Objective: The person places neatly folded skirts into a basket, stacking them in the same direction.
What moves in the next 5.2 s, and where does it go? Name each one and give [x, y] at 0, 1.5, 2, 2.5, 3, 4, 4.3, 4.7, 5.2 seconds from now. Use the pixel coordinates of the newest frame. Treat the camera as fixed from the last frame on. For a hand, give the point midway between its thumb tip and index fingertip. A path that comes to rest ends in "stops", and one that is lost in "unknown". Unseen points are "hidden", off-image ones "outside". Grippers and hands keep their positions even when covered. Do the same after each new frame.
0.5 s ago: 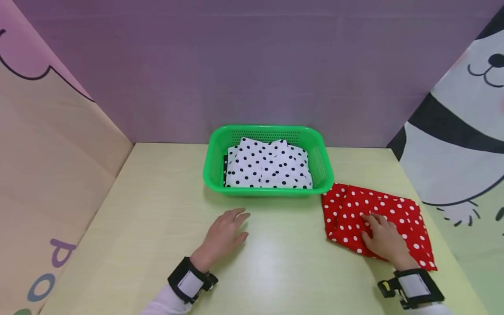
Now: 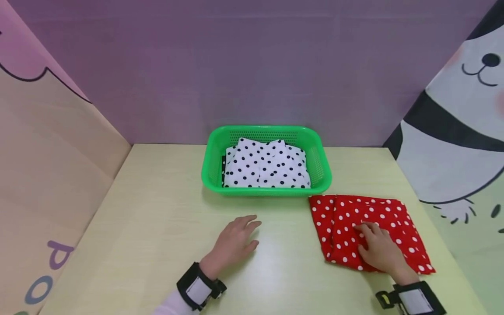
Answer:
folded red polka-dot skirt: [368, 232] [287, 238] [269, 238] [262, 237] [261, 237] [262, 237] [262, 239] [262, 241] [266, 231]
left hand: [261, 232] [262, 247] [242, 245] [233, 240] [225, 229] [226, 232] [227, 233] [227, 234] [229, 229]
right hand: [358, 240] [282, 251] [279, 245] [295, 234] [301, 229] [298, 229] [297, 232] [300, 235] [307, 229]

